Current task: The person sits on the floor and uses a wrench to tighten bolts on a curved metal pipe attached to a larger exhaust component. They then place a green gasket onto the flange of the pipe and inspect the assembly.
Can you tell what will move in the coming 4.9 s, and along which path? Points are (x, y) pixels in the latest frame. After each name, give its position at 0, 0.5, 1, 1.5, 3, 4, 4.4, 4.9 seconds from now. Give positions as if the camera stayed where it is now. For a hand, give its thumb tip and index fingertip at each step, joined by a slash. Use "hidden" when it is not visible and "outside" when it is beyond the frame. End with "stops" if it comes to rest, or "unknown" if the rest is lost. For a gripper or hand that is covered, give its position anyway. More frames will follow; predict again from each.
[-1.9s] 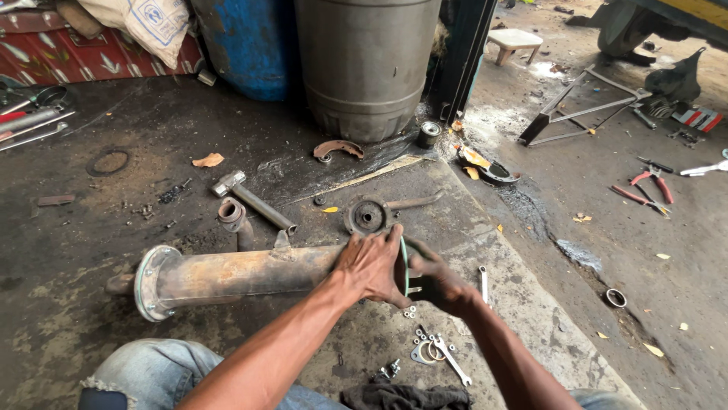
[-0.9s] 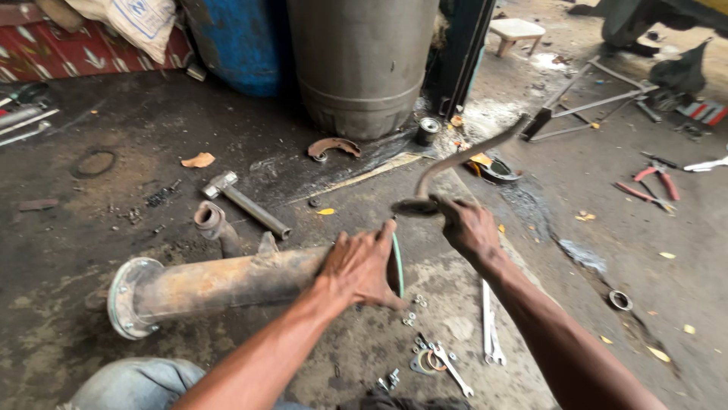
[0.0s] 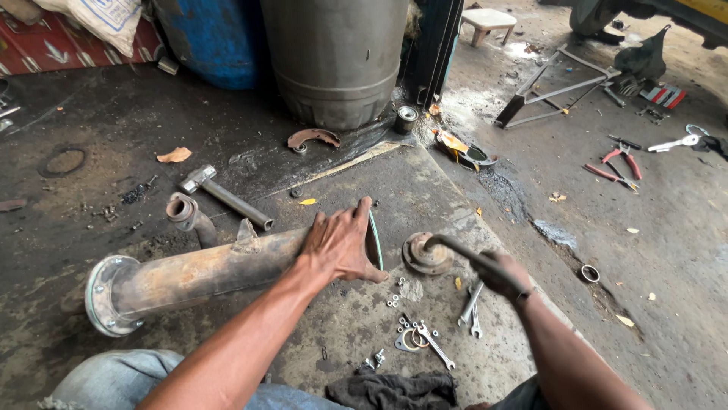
curved metal pipe with round flange: (466, 254) (469, 238) (502, 238) (498, 235) (430, 251) stops
left hand: (386, 286)/(359, 196) (385, 282)/(361, 196) (385, 283)/(362, 213) (384, 283)/(359, 205) (383, 282)/(353, 207) (379, 279)/(349, 208) (381, 282)/(357, 200) (384, 284)/(354, 194)
right hand: (475, 266)/(474, 266) (478, 221)/(457, 225) (515, 231)/(506, 224) (512, 233)/(498, 236) (427, 234)/(421, 249) (422, 230)/(418, 246) (420, 233)/(413, 246) (415, 233)/(414, 246)

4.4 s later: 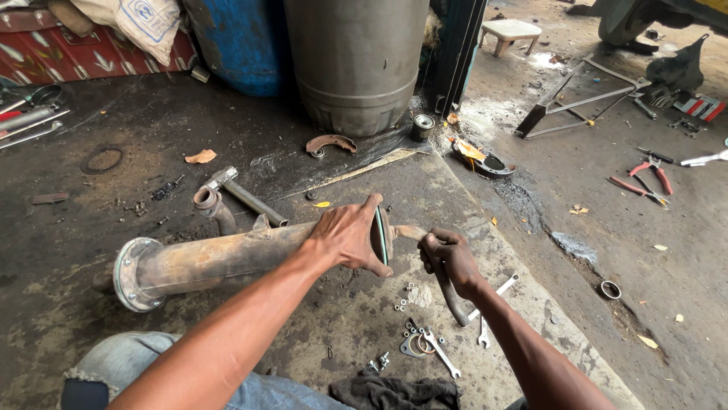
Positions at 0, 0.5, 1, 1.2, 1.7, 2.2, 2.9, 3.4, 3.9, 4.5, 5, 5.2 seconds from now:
rusty cylindrical exhaust muffler: (245, 254) (247, 253) (245, 252) (246, 253) (246, 251) (247, 251) (247, 254) (249, 255) (255, 254) (251, 250) (265, 258) (272, 248)
left hand: (387, 280)/(367, 200) (390, 282)/(365, 194) (387, 279)/(366, 202) (386, 279)/(365, 195) (388, 278)/(370, 200) (385, 277)/(365, 201) (391, 280)/(364, 208) (385, 280)/(366, 217) (390, 284)/(365, 212) (387, 286)/(373, 199) (190, 245)/(216, 256) (178, 227)/(202, 237)
right hand: (429, 234)/(422, 248) (424, 234)/(423, 247) (421, 235)/(422, 249) (421, 235)/(422, 246) (422, 233)/(421, 248) (421, 234)/(424, 248) (402, 247)/(416, 250) (388, 238)/(383, 215) (388, 240)/(383, 217) (383, 243)/(384, 221) (389, 240)/(376, 238) (393, 233)/(383, 232)

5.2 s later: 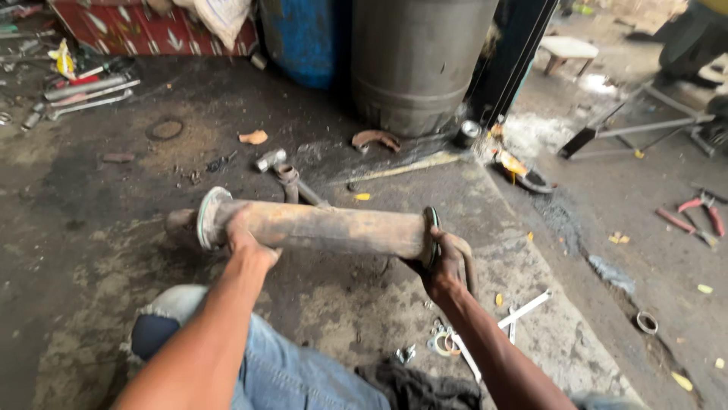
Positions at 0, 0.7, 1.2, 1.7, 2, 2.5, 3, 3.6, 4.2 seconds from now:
rusty cylindrical exhaust muffler: (323, 229) (390, 200) (367, 201) (364, 198) (365, 199) (361, 199) (362, 195) (369, 202) (371, 213)
curved metal pipe with round flange: (465, 251) (558, 231) (538, 236) (540, 231) (539, 232) (535, 234) (528, 234) (527, 236) (526, 246)
green ring gasket: (433, 235) (521, 210) (500, 212) (499, 210) (498, 212) (491, 210) (493, 208) (496, 217) (493, 228)
left hand: (247, 197)/(262, 210) (301, 189)/(315, 203) (283, 191)/(300, 201) (279, 190)/(293, 191) (279, 190)/(292, 193) (274, 191)/(289, 189) (278, 197)/(294, 188) (283, 205)/(302, 192) (290, 200)/(304, 210)
right hand: (437, 232)/(425, 231) (527, 207)/(508, 206) (512, 206)/(491, 204) (516, 186)/(490, 195) (515, 183)/(482, 196) (508, 183)/(478, 201) (511, 190)/(486, 205) (511, 199)/(487, 211) (509, 203)/(480, 229)

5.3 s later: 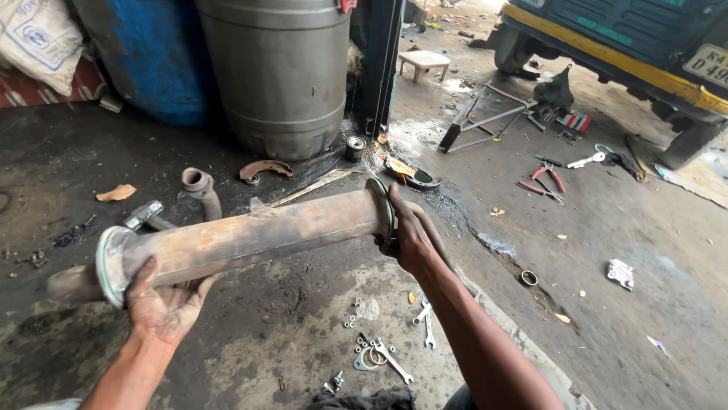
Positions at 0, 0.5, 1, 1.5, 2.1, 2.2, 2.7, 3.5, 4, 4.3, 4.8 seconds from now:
rusty cylindrical exhaust muffler: (253, 236) (253, 232) (253, 235) (244, 235) (227, 236) (228, 236) (228, 240) (234, 238) (240, 236) stops
green ring gasket: (386, 208) (385, 204) (386, 208) (377, 203) (350, 198) (349, 198) (354, 204) (366, 201) (380, 205) stops
left hand: (154, 256)/(185, 251) (152, 259)/(181, 246) (153, 263)/(183, 249) (132, 258)/(164, 252) (101, 273)/(144, 262) (100, 274)/(144, 259) (100, 272)/(135, 257) (111, 266)/(140, 258) (133, 265)/(161, 250) stops
right hand: (398, 185)/(379, 219) (394, 184)/(377, 211) (395, 191)/(375, 219) (393, 190)/(374, 214) (371, 191)/(360, 213) (369, 190)/(359, 217) (381, 196)/(357, 217) (381, 202)/(369, 215) (392, 209)/(373, 216) (392, 214)/(376, 218) (388, 220)/(377, 216)

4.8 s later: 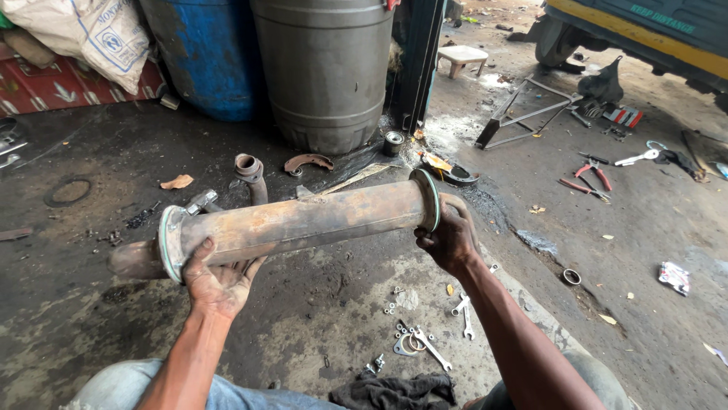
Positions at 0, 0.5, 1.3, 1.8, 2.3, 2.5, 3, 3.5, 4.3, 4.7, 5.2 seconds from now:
curved metal pipe with round flange: (468, 220) (466, 219) (468, 216) (463, 218) (460, 221) (456, 221) (461, 220) (474, 233) stops
right hand: (437, 209)/(425, 206) (436, 208)/(425, 203) (437, 209)/(424, 210) (437, 208)/(431, 203) (433, 208)/(423, 208) (434, 212)/(422, 216) (432, 202)/(412, 212) (438, 193)/(425, 210) (437, 195)/(414, 212) (438, 194)/(413, 218) (436, 197)/(421, 220)

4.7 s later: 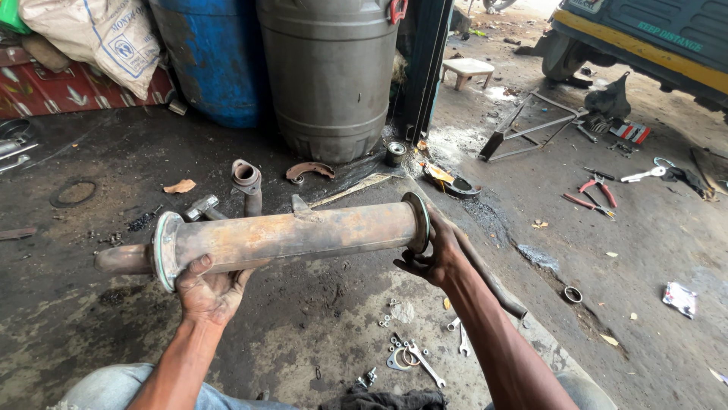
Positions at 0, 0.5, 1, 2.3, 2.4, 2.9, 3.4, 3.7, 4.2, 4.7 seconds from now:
rusty cylindrical exhaust muffler: (293, 236) (291, 237) (283, 242) (280, 244) (278, 244) (278, 247) (283, 247) (303, 243) (308, 244) (294, 245)
curved metal pipe with round flange: (470, 249) (468, 251) (474, 256) (474, 266) stops
green ring gasket: (421, 222) (418, 223) (407, 228) (400, 225) (396, 225) (395, 226) (413, 232) (427, 233) (426, 233) (415, 233)
left hand: (208, 262)/(223, 233) (196, 257)/(221, 237) (166, 253)/(201, 246) (170, 260)/(199, 250) (169, 261)/(197, 253) (173, 261)/(201, 251) (188, 258)/(211, 245) (208, 257)/(236, 243) (218, 253)/(244, 246) (205, 252)/(231, 251)
right hand: (432, 208)/(408, 230) (430, 210)/(417, 233) (420, 201)/(412, 232) (413, 210)/(394, 212) (411, 210)/(394, 210) (408, 208)/(393, 203) (424, 218)/(398, 222) (436, 216)/(412, 211) (436, 216)/(410, 214) (425, 215)/(400, 214)

